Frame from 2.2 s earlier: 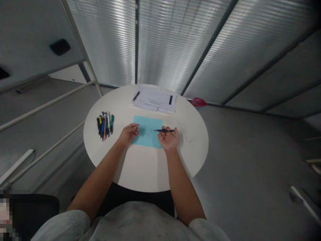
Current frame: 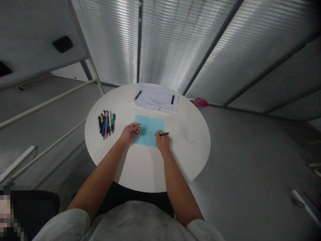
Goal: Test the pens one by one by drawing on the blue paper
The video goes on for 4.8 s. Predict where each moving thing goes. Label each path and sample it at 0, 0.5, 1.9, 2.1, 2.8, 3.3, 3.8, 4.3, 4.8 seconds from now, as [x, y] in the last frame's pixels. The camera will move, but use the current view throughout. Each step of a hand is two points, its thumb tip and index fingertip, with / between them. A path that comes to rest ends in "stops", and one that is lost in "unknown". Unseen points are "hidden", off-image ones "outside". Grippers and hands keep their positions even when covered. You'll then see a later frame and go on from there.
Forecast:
black pen: [162, 135] [166, 134] [167, 130] [170, 127] [164, 128] [167, 129] [167, 128] [178, 130] [184, 130]
right hand: [157, 132]/[155, 136] [163, 132]/[160, 135] [166, 130]/[171, 125] [166, 133]/[169, 123] [164, 133]/[161, 128] [153, 137]/[149, 138] [160, 134]/[158, 129] [177, 136]/[174, 131] [184, 138]/[181, 133]

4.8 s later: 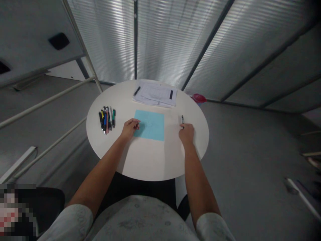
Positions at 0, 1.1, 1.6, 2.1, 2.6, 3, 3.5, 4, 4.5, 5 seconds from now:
green pen with black grip: [114, 117] [114, 117] [114, 117] [115, 116] [119, 115] [147, 120] [151, 122] stops
left hand: [138, 122]/[139, 122] [138, 121]/[140, 122] [117, 122]/[114, 116] [115, 121]/[112, 119] [120, 118]/[118, 120] [142, 120]/[141, 122] [142, 119]/[141, 122] [138, 119]/[137, 121] stops
right hand: [183, 130]/[180, 125] [160, 129]/[157, 125] [160, 129]/[157, 126] [160, 129]/[157, 126] [161, 129]/[157, 126] [164, 121]/[161, 119] [163, 121]/[160, 121] stops

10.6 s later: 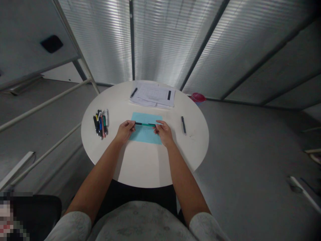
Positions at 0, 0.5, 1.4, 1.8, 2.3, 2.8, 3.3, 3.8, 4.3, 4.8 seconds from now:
green pen with black grip: [146, 125] [146, 125] [146, 124] [146, 124] [145, 124] [145, 126] [147, 125] [151, 123] [155, 121] [153, 122]
left hand: [135, 122]/[134, 124] [135, 123]/[135, 123] [135, 123]/[134, 123] [135, 122]/[134, 123] [134, 122]/[134, 123] [134, 122]/[134, 123] [133, 121]/[132, 122] [132, 121]/[131, 122] [138, 128]/[138, 127] [139, 131]/[140, 128]
right hand: [157, 125]/[156, 122] [157, 124]/[155, 126] [157, 124]/[156, 123] [155, 126]/[156, 123] [155, 126]/[156, 124] [155, 125]/[154, 126] [158, 124]/[157, 124] [162, 123]/[162, 123] [165, 121]/[165, 122] [164, 122]/[165, 123]

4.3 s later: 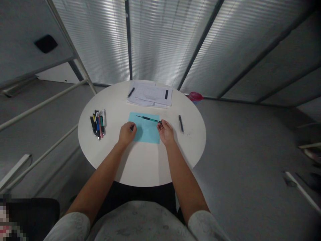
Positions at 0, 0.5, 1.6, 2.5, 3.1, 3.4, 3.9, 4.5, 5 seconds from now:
green pen with black grip: [152, 120] [151, 121] [148, 125] [150, 125] [157, 127] [165, 125] [159, 127] stops
right hand: [163, 120]/[163, 122] [162, 121]/[162, 122] [159, 122]/[160, 122] [159, 123]/[151, 123] [155, 126]/[154, 125] [163, 123]/[162, 123] [157, 126]/[151, 123] [158, 125]/[158, 125] [156, 124]/[155, 124]

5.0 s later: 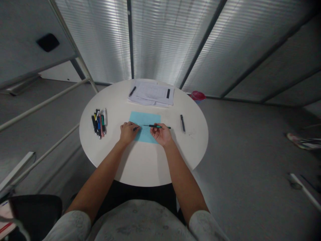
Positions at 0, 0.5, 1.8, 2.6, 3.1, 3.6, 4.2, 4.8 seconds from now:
green pen with black grip: [160, 127] [161, 126] [161, 129] [164, 126] [167, 125] [165, 123] [167, 123] [164, 125]
right hand: [157, 124]/[156, 124] [158, 124]/[157, 123] [157, 125]/[156, 127] [159, 121]/[161, 124] [169, 121]/[168, 125] [171, 120]/[164, 121] [170, 121]/[164, 121] [160, 123]/[162, 125]

